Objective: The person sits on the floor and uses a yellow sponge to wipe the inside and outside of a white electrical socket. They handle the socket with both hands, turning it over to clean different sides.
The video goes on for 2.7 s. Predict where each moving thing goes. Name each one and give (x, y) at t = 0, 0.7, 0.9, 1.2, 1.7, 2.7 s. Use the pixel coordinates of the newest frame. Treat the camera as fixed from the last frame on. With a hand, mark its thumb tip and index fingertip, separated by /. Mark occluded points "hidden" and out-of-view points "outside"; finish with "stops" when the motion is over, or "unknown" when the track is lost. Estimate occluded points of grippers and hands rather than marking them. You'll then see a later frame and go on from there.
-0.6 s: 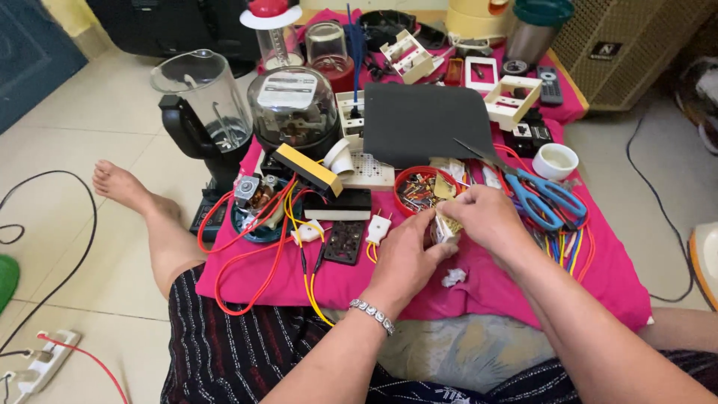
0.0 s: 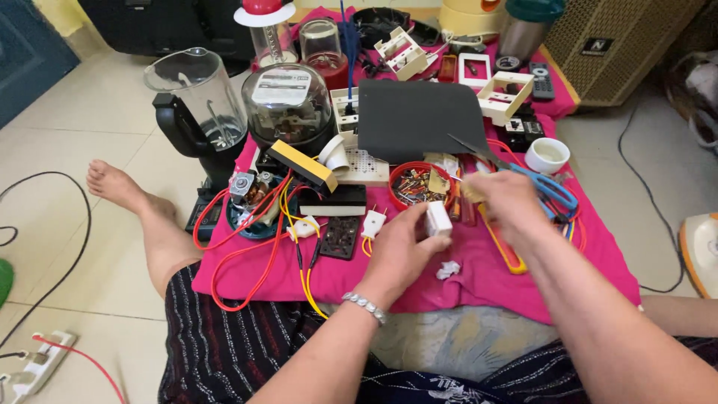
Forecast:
white electrical socket: (439, 220) (416, 216) (417, 213) (419, 202) (428, 214) (441, 233)
small yellow sponge pad: (475, 189) (478, 199) (483, 206) (483, 208) (479, 206) (515, 189)
left hand: (444, 248)/(427, 210) (405, 194)/(404, 201) (394, 191)/(402, 213) (415, 210)/(412, 203) (433, 235)/(423, 220) (445, 265)/(435, 258)
right hand: (468, 180)/(477, 185) (484, 178)/(503, 175) (477, 205)/(484, 226) (500, 221)/(496, 212) (485, 202)/(501, 201) (507, 197)/(510, 192)

